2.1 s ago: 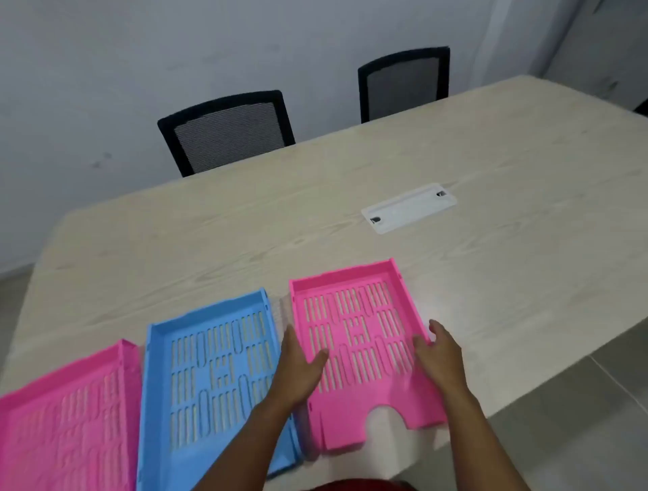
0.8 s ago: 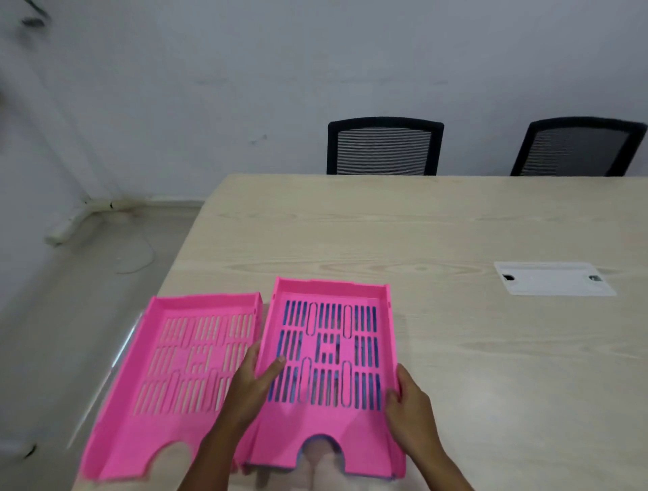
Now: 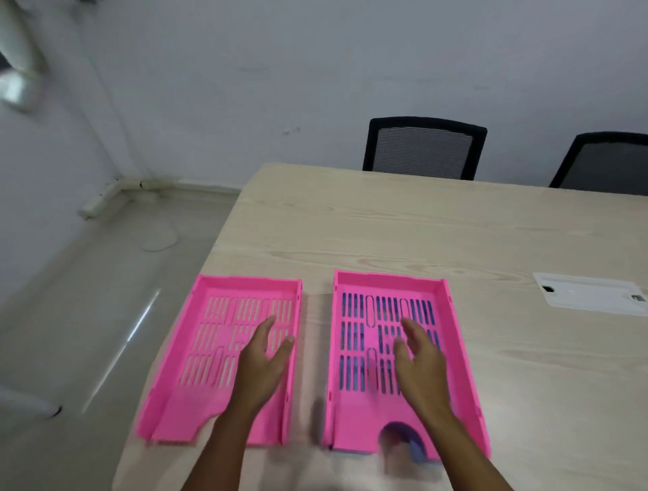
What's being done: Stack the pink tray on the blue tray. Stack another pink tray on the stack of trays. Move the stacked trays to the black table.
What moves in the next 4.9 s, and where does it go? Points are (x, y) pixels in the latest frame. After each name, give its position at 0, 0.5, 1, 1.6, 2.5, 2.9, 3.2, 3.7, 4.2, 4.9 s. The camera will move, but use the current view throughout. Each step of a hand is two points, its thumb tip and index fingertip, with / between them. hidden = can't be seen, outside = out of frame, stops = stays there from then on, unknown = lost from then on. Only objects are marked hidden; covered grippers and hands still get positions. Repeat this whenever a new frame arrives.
pink slotted paper tray: (392, 356) (392, 356) (392, 356) (392, 356) (392, 356) (392, 356) (392, 356) (395, 356) (365, 361) (109, 466)
blue slotted paper tray: (390, 364) (390, 364) (390, 364) (390, 364) (390, 364) (390, 364) (390, 364) (403, 362) (373, 366) outside
pink slotted paper tray: (235, 352) (235, 353) (238, 334) (362, 330) (398, 347) (400, 348) (401, 349) (396, 349) (365, 356) (100, 464)
left hand: (291, 340)/(277, 316) (184, 358)/(159, 344) (173, 340)/(169, 320) (311, 332)/(304, 315) (356, 346)/(345, 321) (353, 347)/(346, 324) (356, 350)/(346, 325) (356, 329)/(349, 330) (323, 363)/(319, 356) outside
right hand: (398, 344)/(401, 321) (274, 360)/(282, 349) (290, 334)/(293, 308) (438, 345)/(435, 322) (475, 361)/(471, 335) (478, 363)/(471, 336) (481, 366)/(476, 338) (483, 351)/(456, 356) (441, 336)/(419, 347) (173, 395)/(153, 425)

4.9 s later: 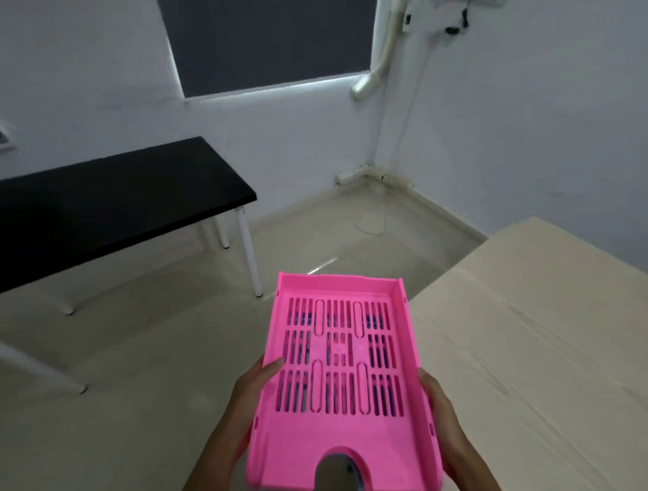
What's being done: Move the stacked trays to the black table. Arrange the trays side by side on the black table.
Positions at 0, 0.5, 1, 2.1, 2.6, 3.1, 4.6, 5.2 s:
pink slotted paper tray: (340, 377) (170, 346) (110, 269) (91, 185) (93, 180) (93, 180) (88, 178) outside
blue slotted paper tray: (340, 383) (179, 353) (122, 279) (102, 198) stops
pink slotted paper tray: (340, 372) (166, 341) (107, 264) (91, 183) (90, 153) (181, 152) (191, 176) (191, 176)
left hand: (288, 363)/(290, 356) (71, 363)/(94, 359) (18, 266)/(42, 269) (36, 174)/(49, 183) (37, 132)/(35, 135) (149, 132)/(141, 137) (48, 175)/(48, 175) outside
right hand: (422, 372)/(392, 380) (221, 300)/(207, 320) (151, 220)/(141, 248) (114, 148)/(110, 165) (116, 127)/(105, 118) (201, 128)/(193, 125) (122, 159)/(125, 159) (5, 184)/outside

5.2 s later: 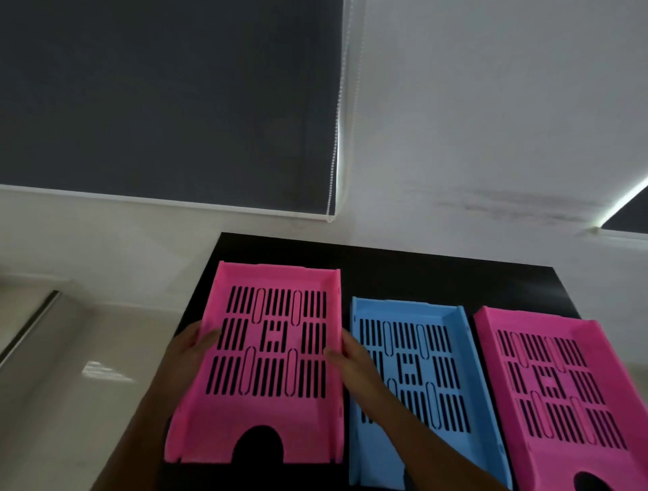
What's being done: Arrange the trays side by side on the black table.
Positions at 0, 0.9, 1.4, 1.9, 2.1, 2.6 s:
pink slotted paper tray: (269, 354) (263, 369) (293, 375) (299, 369) (299, 363) (299, 324)
blue slotted paper tray: (413, 385) (413, 385) (418, 388) (419, 383) (416, 377) (408, 341)
pink slotted paper tray: (557, 400) (557, 400) (547, 402) (539, 397) (535, 388) (518, 355)
left hand: (219, 335)/(227, 328) (318, 349)/(287, 321) (363, 385)/(345, 347) (364, 382)/(349, 343) (363, 382)/(349, 339) (354, 342)/(346, 305)
right hand: (326, 352)/(321, 329) (415, 339)/(420, 325) (481, 411)/(503, 389) (482, 410)/(488, 390) (479, 402)/(485, 384) (467, 365)/(471, 350)

